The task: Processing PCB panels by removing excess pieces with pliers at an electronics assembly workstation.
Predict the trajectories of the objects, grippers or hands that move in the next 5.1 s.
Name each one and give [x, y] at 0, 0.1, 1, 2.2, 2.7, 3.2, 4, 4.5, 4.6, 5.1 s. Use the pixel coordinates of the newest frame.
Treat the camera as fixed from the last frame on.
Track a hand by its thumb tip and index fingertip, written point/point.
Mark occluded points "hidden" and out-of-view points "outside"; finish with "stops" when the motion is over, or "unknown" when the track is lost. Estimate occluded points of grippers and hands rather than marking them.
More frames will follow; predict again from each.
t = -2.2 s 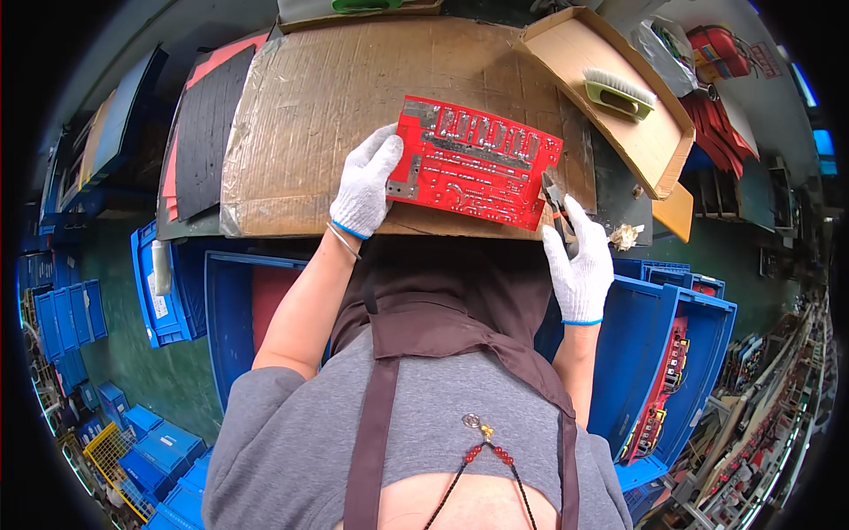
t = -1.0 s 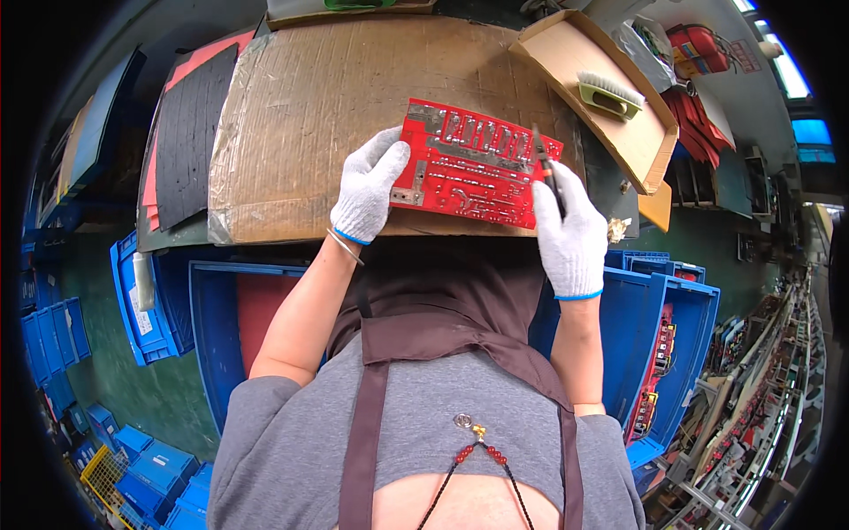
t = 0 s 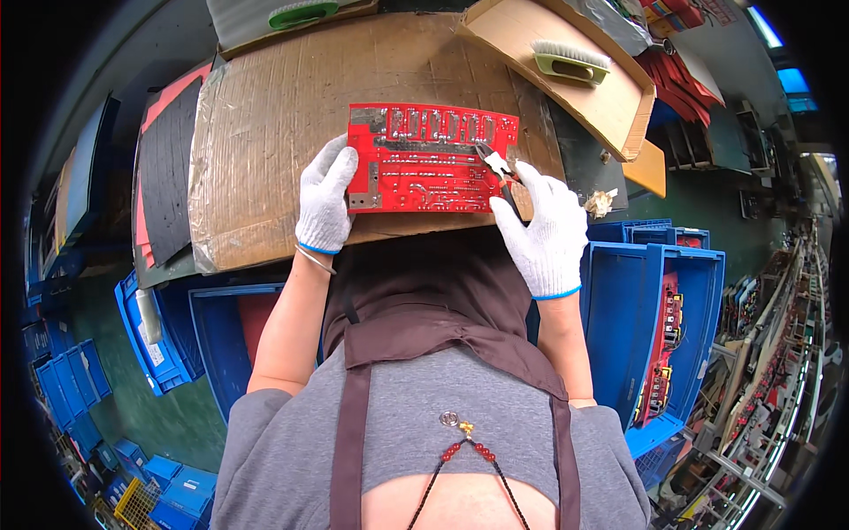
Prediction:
red circuit board: [432, 158] [431, 158] [430, 152] [362, 136] [370, 125] [369, 122] [357, 124] [278, 62] [280, 59] [252, 57]
black and orange cutting pliers: [503, 176] [500, 176] [535, 194] [422, 166] [406, 136] [398, 135] [510, 171] [583, 241] [581, 246] [688, 346]
left hand: [346, 152]/[358, 138] [346, 152]/[358, 138] [345, 133]/[362, 124] [290, 135]/[297, 121] [294, 118]/[303, 106] [296, 113]/[303, 100] [275, 117]/[286, 105] [208, 69]/[217, 59] [209, 60]/[220, 53] [164, 79]/[170, 82]
right hand: [499, 201]/[522, 169] [498, 199]/[522, 167] [527, 213]/[543, 193] [429, 197]/[430, 153] [439, 157]/[410, 125] [437, 148]/[404, 124] [511, 194]/[521, 159] [573, 255]/[589, 233] [573, 258]/[592, 238] [673, 340]/[686, 341]

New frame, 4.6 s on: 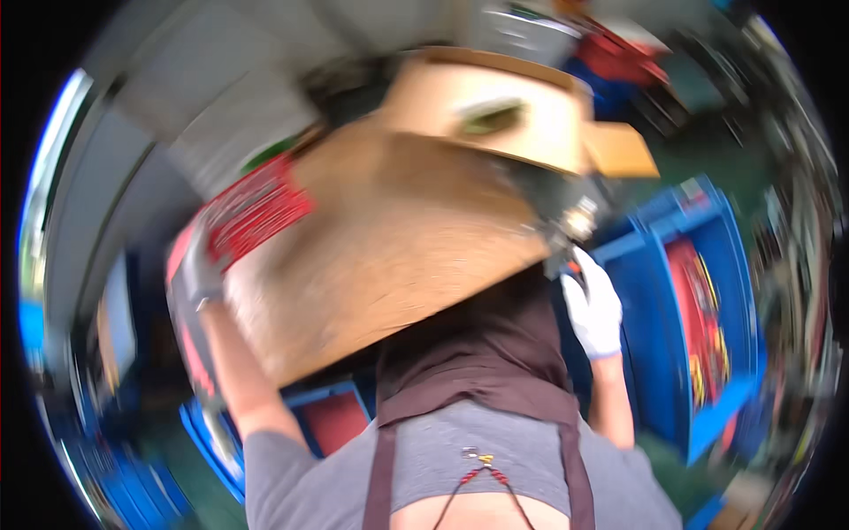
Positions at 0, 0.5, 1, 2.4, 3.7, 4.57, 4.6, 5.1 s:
red circuit board: [255, 212] [235, 210] [241, 214] stops
red circuit board: [699, 288] [699, 288] [695, 280] [456, 232] [460, 268] [431, 304] [434, 303] [429, 298]
black and orange cutting pliers: [570, 265] [721, 296] [723, 286] [519, 197] [481, 251] [611, 236] [610, 238] [586, 252]
left hand: [198, 228]/[204, 218] [167, 247]/[173, 246] [151, 244]/[159, 236] [428, 210]/[420, 180] [432, 265]/[419, 200] [406, 290]/[393, 225] stops
right hand: [567, 279]/[577, 252] [703, 298]/[717, 292] [712, 292]/[718, 291] [523, 221]/[510, 178] [492, 300]/[461, 265] [611, 263]/[616, 236] [609, 264]/[612, 238] [591, 272]/[594, 240]

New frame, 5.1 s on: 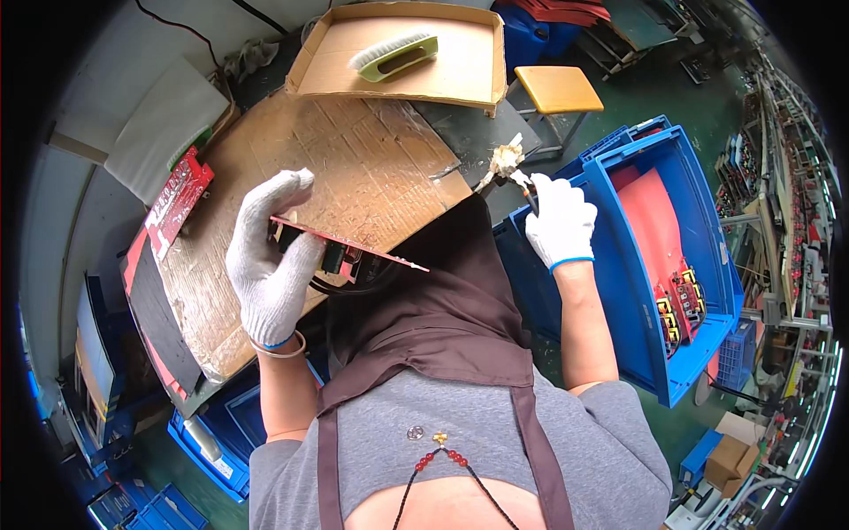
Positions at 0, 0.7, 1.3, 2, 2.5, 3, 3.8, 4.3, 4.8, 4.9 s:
red circuit board: [345, 252] [346, 250] [352, 246] [348, 250] [345, 250] [355, 246] [369, 251] [361, 266] [345, 268] [347, 262]
black and orange cutting pliers: [529, 193] [526, 196] [509, 206] [505, 192] [515, 197] [526, 202] [548, 162] [560, 138] [589, 195] [578, 193]
crumpled wad of masking tape: [505, 159] [505, 159] [505, 159] [505, 159] [505, 159] [501, 154] [497, 172] [492, 172] [521, 226] [533, 230]
left hand: [308, 240]/[288, 179] [303, 230]/[286, 176] [313, 229]/[292, 174] [311, 233]/[289, 177] [306, 232]/[282, 180] [320, 233]/[299, 180] [349, 248]/[330, 199] [337, 258]/[312, 212] [310, 265]/[284, 218] [311, 256]/[286, 207]
right hand: [536, 214]/[536, 180] [526, 222]/[535, 182] [491, 237]/[524, 196] [498, 220]/[505, 158] [476, 220]/[503, 153] [525, 178]/[519, 158] [512, 166]/[503, 161] [508, 166]/[496, 155] [532, 223]/[527, 210] [539, 234]/[538, 221]

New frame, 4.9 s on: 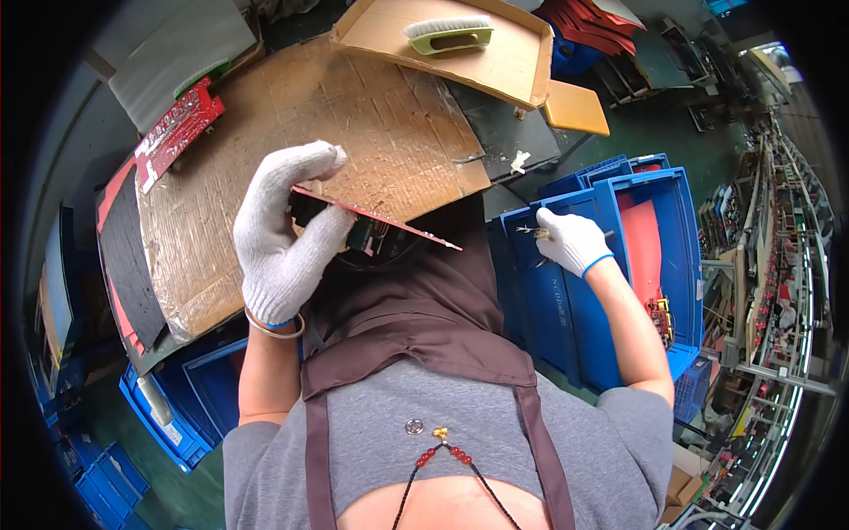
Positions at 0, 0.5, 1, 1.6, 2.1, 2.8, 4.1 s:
red circuit board: [374, 227] [389, 235] [336, 226] [294, 188] [284, 185] [299, 191] [406, 153]
black and orange cutting pliers: [586, 208] [523, 184] outside outside hidden hidden [505, 147]
crumpled wad of masking tape: [539, 233] [503, 142] outside [319, 6] [343, 9] [344, 11] hidden
left hand: [334, 212]/[321, 153] [395, 245]/[380, 192] [335, 240]/[314, 178] [294, 198]/[282, 150] [288, 201]/[278, 143] [294, 199]/[283, 150] [383, 131]/[359, 91]
right hand: [538, 239]/[540, 226] [498, 159]/[501, 139] outside outside/[325, 3] [347, 13]/[353, 12] outside [492, 168]/[497, 142]

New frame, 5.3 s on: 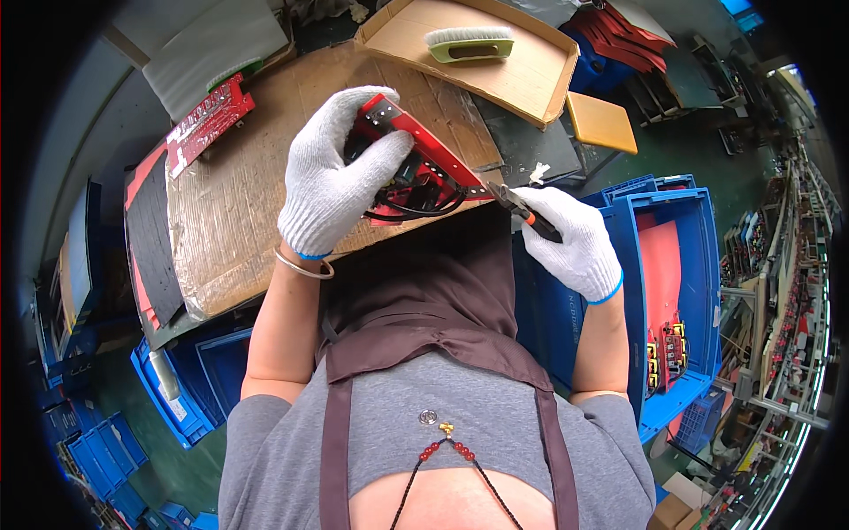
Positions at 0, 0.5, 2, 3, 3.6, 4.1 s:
red circuit board: [422, 164] [395, 195] [362, 226] [296, 236] [346, 264] [355, 266]
black and orange cutting pliers: [523, 212] [559, 200] [560, 197] [460, 219] [387, 197] [392, 205]
small masking tape scrap: hidden hidden [538, 175] [443, 206] [377, 156] [384, 172]
left hand: [400, 140]/[385, 102] [360, 169]/[358, 123] [329, 209]/[339, 164] [205, 238]/[254, 213] [292, 171]/[346, 190] [303, 172]/[357, 191]
right hand: [525, 230]/[513, 193] [554, 214]/[558, 190] [553, 216]/[560, 189] [446, 262]/[439, 208] [418, 215]/[373, 168] [427, 222]/[376, 181]

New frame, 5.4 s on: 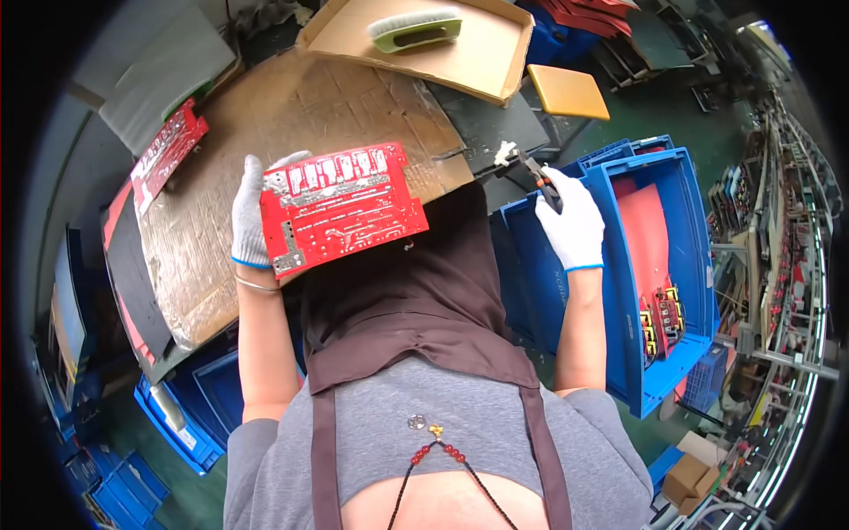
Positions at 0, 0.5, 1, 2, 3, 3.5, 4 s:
black and orange cutting pliers: [541, 182] [539, 179] [469, 248] [442, 202] [534, 190] [529, 176] [536, 172]
small masking tape scrap: [544, 170] [531, 160] [448, 212] [382, 159] hidden hidden hidden
left hand: [245, 159]/[301, 157] [224, 167]/[232, 158] [408, 213]/[426, 182] [355, 167]/[377, 152] [271, 183]/[251, 159] [226, 190]/[220, 175] [229, 195]/[225, 182]
right hand: [541, 200]/[546, 170] [538, 198]/[544, 160] [473, 288]/[446, 214] [438, 236]/[435, 173] [527, 211]/[533, 179] [530, 193]/[535, 161] [534, 186]/[532, 162]

